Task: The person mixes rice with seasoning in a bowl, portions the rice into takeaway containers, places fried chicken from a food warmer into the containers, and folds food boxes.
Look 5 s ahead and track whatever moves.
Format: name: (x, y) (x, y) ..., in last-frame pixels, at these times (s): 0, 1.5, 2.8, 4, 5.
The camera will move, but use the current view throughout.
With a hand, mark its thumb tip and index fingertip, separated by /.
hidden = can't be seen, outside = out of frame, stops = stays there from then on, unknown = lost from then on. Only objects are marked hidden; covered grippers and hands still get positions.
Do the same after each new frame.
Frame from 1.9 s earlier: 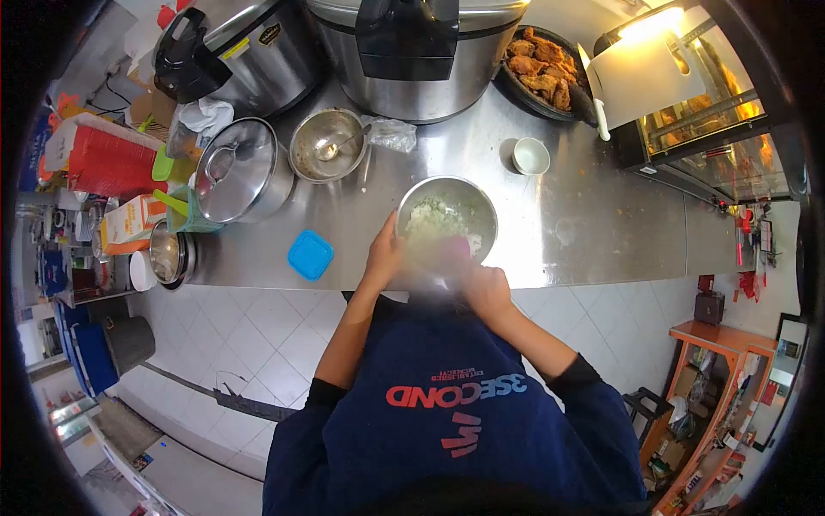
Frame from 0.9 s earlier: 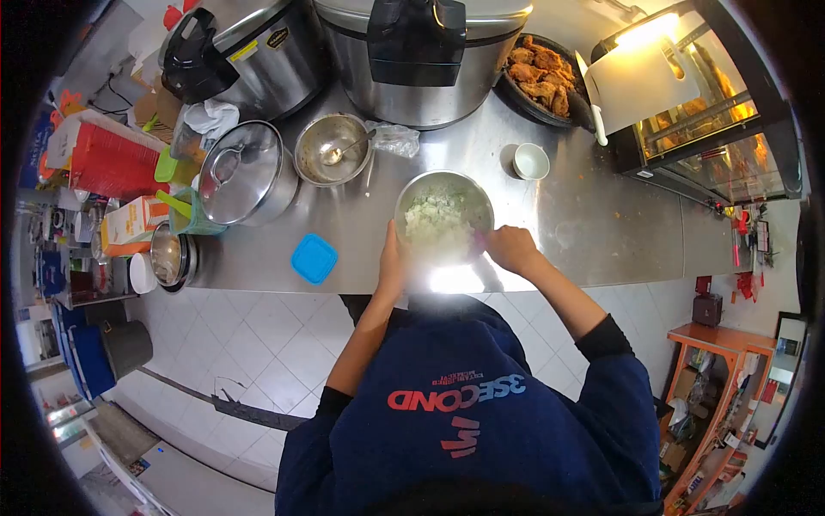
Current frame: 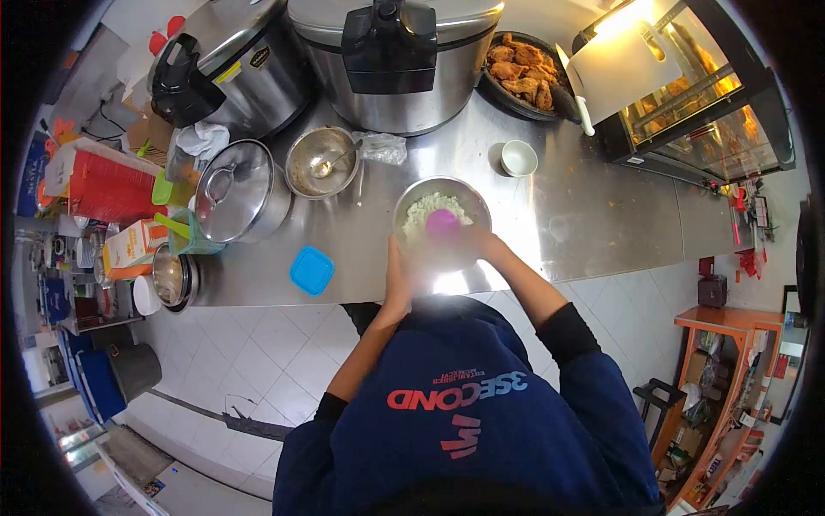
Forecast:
steel mixing bowl of rice: (442, 223) (439, 244) (441, 239) (441, 233) (446, 231)
purple rice paddle: (446, 226) (446, 231) (457, 257) (473, 253) (447, 255)
left hand: (412, 256)/(393, 231) (393, 230)/(394, 215) (396, 217)/(399, 203) (393, 232)/(390, 216) (408, 256)/(394, 235)
right hand: (450, 241)/(455, 243) (463, 250)/(468, 251) (472, 276)/(474, 276) (477, 260)/(487, 260) (462, 261)/(465, 263)

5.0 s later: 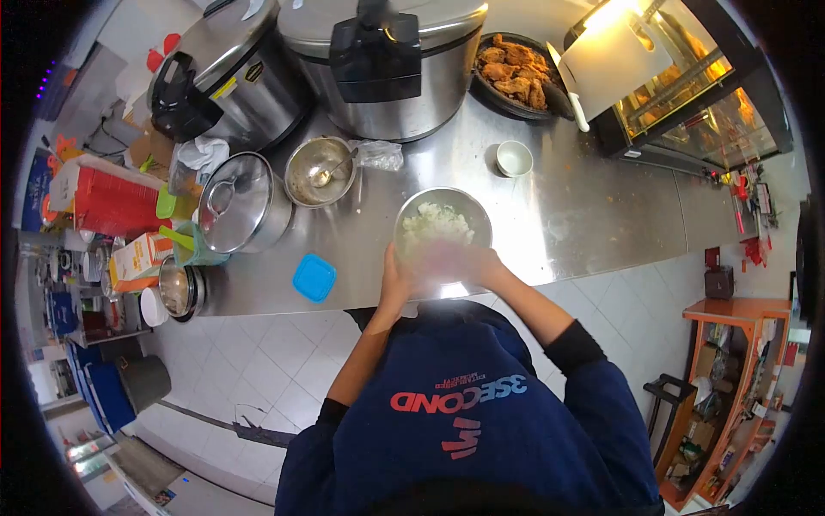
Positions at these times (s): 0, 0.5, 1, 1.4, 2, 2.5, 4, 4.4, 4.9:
steel mixing bowl of rice: (442, 233) (441, 250) (442, 244) (440, 228) (417, 211) (424, 209) stops
purple rice paddle: (446, 258) (458, 224) (459, 249) (444, 222) (448, 220) hidden (443, 191) stops
left hand: (407, 260)/(393, 240) (398, 237)/(402, 213) (395, 232)/(399, 214) (394, 229)/(392, 209) (369, 232)/(342, 211) (95, 247)/(105, 218) (62, 167)/(55, 161) (149, 91)/(152, 90) (145, 95)/(149, 94)
right hand: (461, 263)/(464, 265) (462, 228)/(460, 218) (477, 255)/(487, 250) (457, 230)/(470, 232) (443, 223)/(460, 197) (105, 268)/(94, 251) (138, 124)/(141, 123) (138, 129)/(138, 123) (141, 123)/(141, 118)

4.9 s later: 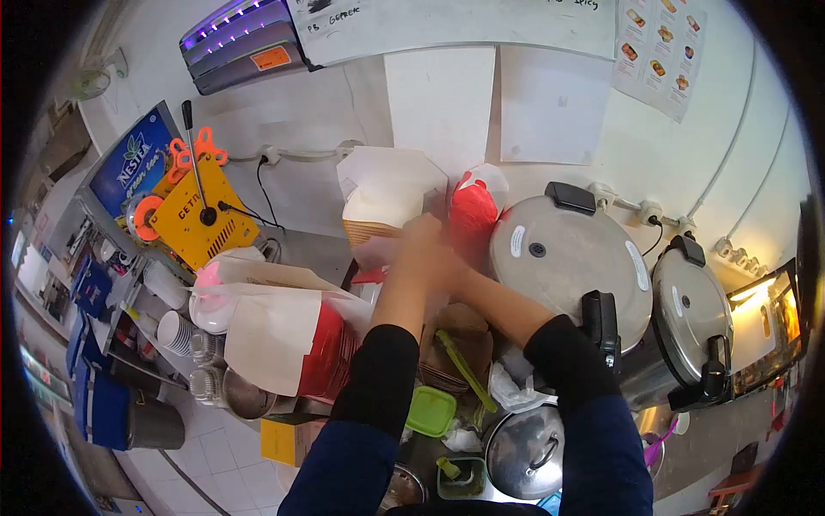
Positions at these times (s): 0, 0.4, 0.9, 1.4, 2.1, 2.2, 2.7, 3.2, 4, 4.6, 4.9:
small white bowl: (681, 423) (681, 423) (681, 423) (681, 423) (681, 423) (681, 423) (681, 423) (681, 423) (662, 477) (617, 458) (620, 438)
large red and green takeaway box: hidden hidden (464, 262) (635, 474) (714, 502) (711, 495) (684, 454) (697, 439) stops
small red and green takeaway box: hidden hidden hidden (685, 427) (709, 488) (695, 495) (691, 499) (716, 450) (723, 438) stops
left hand: (430, 236)/(431, 235) (419, 240)/(421, 235) (608, 136)/(561, 53) outside/(655, 419) unknown
right hand: (403, 268)/(398, 256) (402, 270)/(395, 260) (525, 201)/(495, 155) (722, 453)/(727, 437) unknown

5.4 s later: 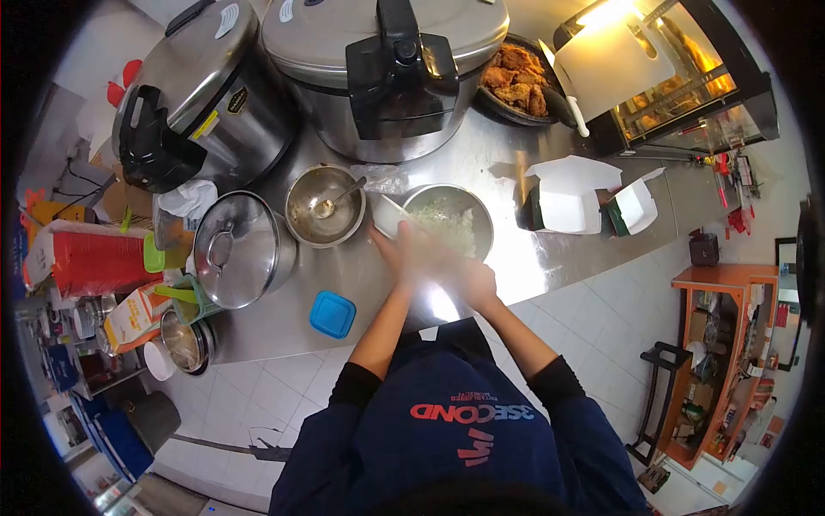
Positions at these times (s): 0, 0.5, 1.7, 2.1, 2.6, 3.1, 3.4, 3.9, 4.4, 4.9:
purple rice paddle: (446, 222) (434, 238) (469, 245) (445, 244) (443, 229) (443, 235) (457, 220) (428, 246) (446, 228) (444, 227)
small white bowl: (389, 217) (385, 213) (417, 228) (425, 233) (426, 226) (415, 228) (392, 250) (393, 255) (431, 221) (432, 224)
left hand: (398, 223)/(373, 216) (389, 220)/(364, 208) (423, 231)/(406, 205) (438, 228)/(439, 221) (410, 217)/(433, 212) (392, 220)/(413, 212) (366, 237)/(388, 231) (365, 245)/(389, 238) (416, 208)/(439, 205) (412, 218)/(431, 208)
right hand: (449, 265)/(450, 255) (462, 267)/(456, 240) (488, 254)/(482, 248) (462, 282)/(464, 250) (478, 257)/(472, 268) (480, 252)/(476, 270) (484, 241)/(484, 232) (453, 260)/(449, 252) (475, 270)/(476, 240) (469, 260)/(467, 263)

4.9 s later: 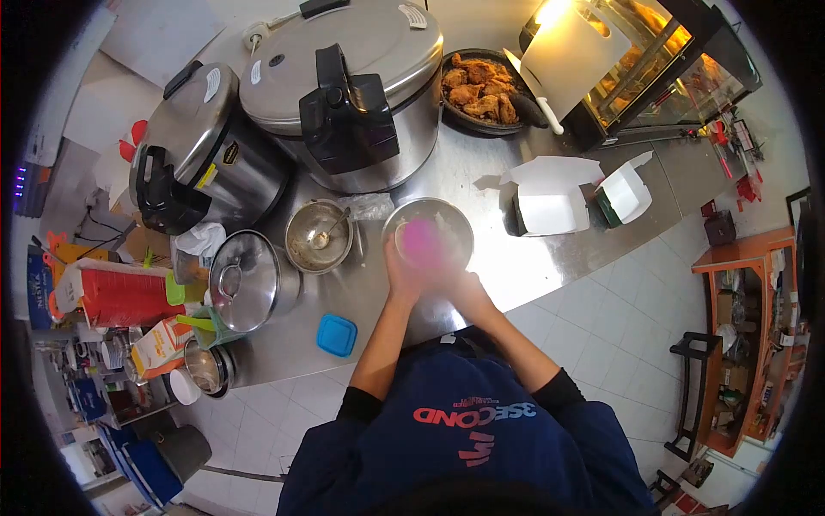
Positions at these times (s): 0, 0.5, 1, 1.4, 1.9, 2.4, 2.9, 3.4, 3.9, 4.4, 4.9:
purple rice paddle: (421, 243) (411, 247) (438, 228) (421, 260) (426, 258) (432, 256) (422, 247) (427, 247) (418, 241) (429, 239) (423, 255)
small white bowl: (411, 241) (406, 253) (373, 269) (375, 278) (381, 279) (374, 277) (407, 247) (417, 245) (410, 251) (371, 253) (555, 213)
left hand: (389, 237)/(408, 227) (386, 237)/(409, 233) (345, 262)/(375, 254) (350, 273)/(378, 262) (352, 270)/(380, 264) (346, 271)/(374, 261) (386, 240)/(411, 230) (394, 231)/(417, 225) (390, 232)/(414, 226) (343, 251)/(365, 234) (504, 233)/(504, 232)
right hand: (443, 269)/(444, 273) (443, 266)/(441, 271) (456, 250)/(454, 233) (440, 278)/(440, 274) (443, 281)/(447, 271) (453, 275)/(447, 280) (451, 281)/(449, 258) (446, 273)/(446, 279) (452, 269)/(450, 266) (448, 262)/(459, 258) (577, 224)/(549, 203)

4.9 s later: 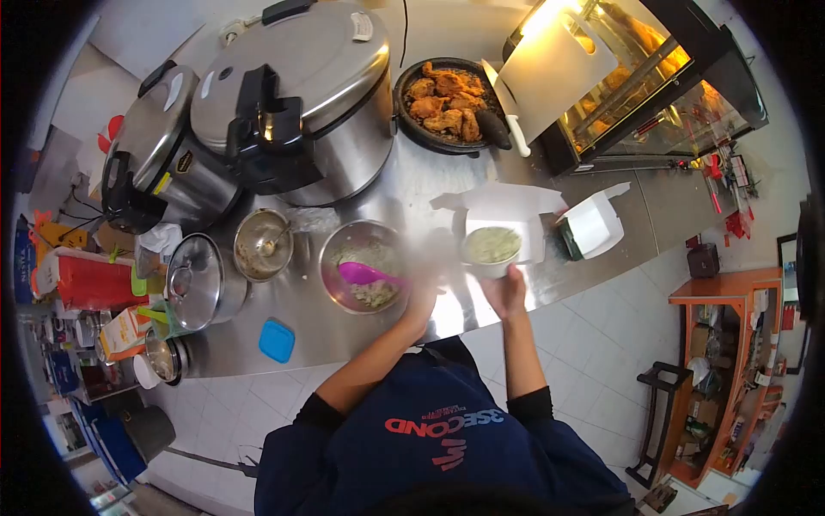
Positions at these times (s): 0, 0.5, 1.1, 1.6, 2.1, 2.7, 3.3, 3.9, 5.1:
purple rice paddle: (366, 273) (366, 273) (366, 273) (375, 252) (370, 274) (365, 276) (369, 286) (392, 291) (395, 290)
small white bowl: (491, 250) (448, 270) (393, 294) (296, 272) (302, 264) (302, 266) (311, 266) (317, 268) (312, 259)
left hand: (435, 264)/(439, 262) (460, 234)/(459, 222) (377, 287)/(401, 271) (281, 275)/(287, 262) (286, 262)/(291, 257) (287, 262)/(290, 261) (301, 261)/(297, 260) (308, 265)/(304, 261) (306, 257)/(295, 249)
right hand: (511, 266)/(488, 237) (472, 253)/(474, 222) (411, 289)/(411, 259) (389, 264)/(392, 262) (387, 285)/(392, 281) (375, 283)/(378, 283) (391, 302)/(384, 274) (398, 294)/(402, 291) (398, 295)/(397, 289)

